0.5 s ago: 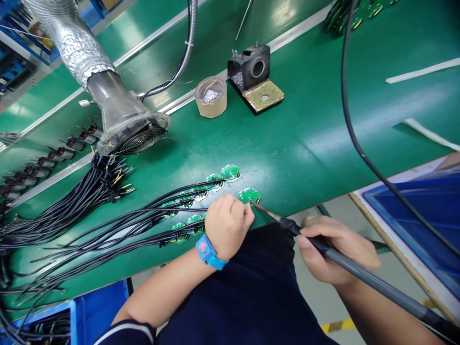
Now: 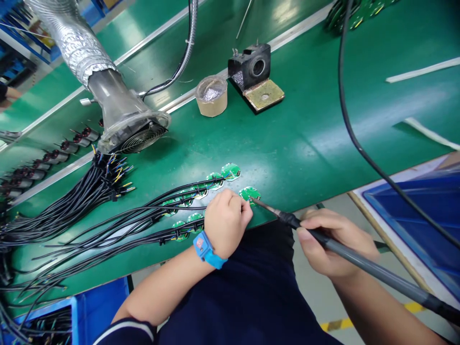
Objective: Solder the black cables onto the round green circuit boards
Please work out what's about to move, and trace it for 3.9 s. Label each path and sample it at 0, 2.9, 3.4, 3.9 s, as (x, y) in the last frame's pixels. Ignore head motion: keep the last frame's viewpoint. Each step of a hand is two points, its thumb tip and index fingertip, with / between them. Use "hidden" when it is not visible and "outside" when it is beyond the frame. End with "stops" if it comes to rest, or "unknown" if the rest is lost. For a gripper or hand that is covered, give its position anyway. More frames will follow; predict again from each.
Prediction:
soldering iron: (352, 257) (277, 74) stops
strip of round green circuit boards with cables: (203, 218) (212, 232) stops
left hand: (242, 201)/(244, 207) (202, 222)/(207, 209) outside/(364, 308) (173, 202)/(182, 177)

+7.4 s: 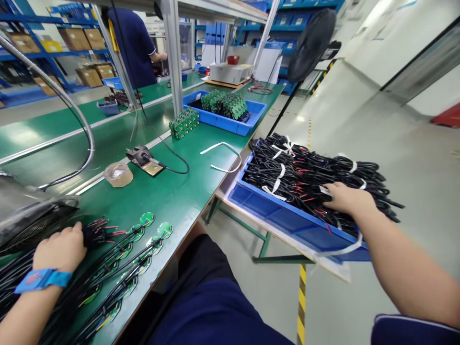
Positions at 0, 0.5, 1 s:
bundle of black cables: (61, 251) (31, 287) (31, 287)
bundle of black cables: (345, 207) (274, 221) (153, 244)
left hand: (85, 239)/(85, 233) (143, 253)/(141, 231) (132, 231)/(145, 214)

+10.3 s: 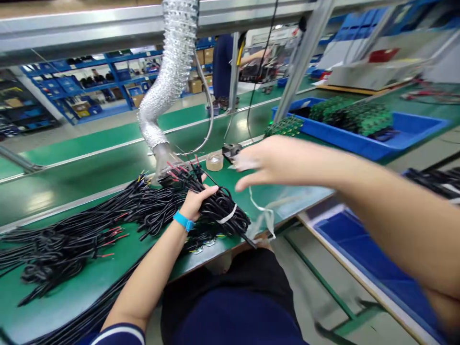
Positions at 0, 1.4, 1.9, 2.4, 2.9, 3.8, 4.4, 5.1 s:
bundle of black cables: (218, 204) outside (71, 279) (51, 280) stops
bunch of white tie strips: (260, 203) hidden hidden hidden (168, 232) (181, 255) (172, 248) (187, 292)
left hand: (220, 187)/(217, 179) outside (87, 271)/(102, 251) (160, 256)/(128, 209) (140, 219)/(150, 214) (193, 244)/(192, 258) (175, 242)/(185, 245) (170, 312)/(165, 333)

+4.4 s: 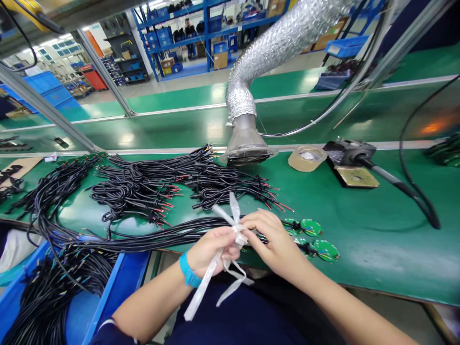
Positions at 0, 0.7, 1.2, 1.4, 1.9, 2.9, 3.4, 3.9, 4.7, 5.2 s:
soldering iron: (381, 173) (381, 173) (381, 173) (381, 173) (397, 175) (364, 269) (362, 286) (360, 282) (365, 294) (353, 289)
bunch of white tie strips: (236, 240) (255, 302) (196, 168) (130, 123) (116, 142) stops
strip of round green circuit boards with cables: (291, 246) (291, 246) (291, 246) (291, 246) (293, 242) (287, 245) (284, 257) (285, 251) (282, 255) (281, 252)
left hand: (240, 235)/(245, 240) (218, 298)/(207, 308) (155, 174)/(155, 177) (122, 112)/(109, 97) (233, 232)/(236, 225) (254, 252)/(248, 229) (231, 248)/(235, 240) (251, 277)/(260, 269) (273, 294)/(269, 279) (260, 221)/(258, 213)
right hand: (246, 231)/(243, 232) (316, 310)/(324, 337) unknown

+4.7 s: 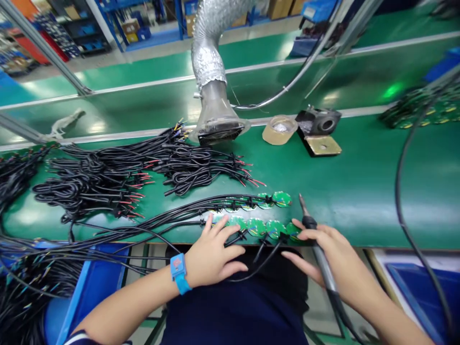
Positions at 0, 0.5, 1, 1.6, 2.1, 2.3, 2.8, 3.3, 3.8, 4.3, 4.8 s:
soldering iron: (320, 254) (309, 251) (311, 254) (314, 252) (317, 255) (318, 253) (326, 255) (299, 236) (292, 227) (289, 230) (287, 230)
single coiled black cable: hidden hidden hidden (184, 183) (183, 195) (182, 196) (168, 205) (167, 211) stops
left hand: (243, 266)/(241, 252) (230, 199)/(229, 192) (218, 161)/(217, 160) (202, 176)/(210, 155) (247, 199)/(243, 196) (248, 191)/(244, 194) (218, 218)/(214, 220) (221, 218)/(218, 218) stops
right hand: (285, 249)/(295, 236) (281, 246)/(290, 238) (278, 243)/(288, 236) (280, 243)/(291, 236) (286, 239)/(296, 231) (287, 237)/(295, 229) (304, 233)/(305, 211) (275, 231)/(276, 227) (269, 224)/(268, 223) (266, 228)/(267, 226) (271, 232)/(270, 227)

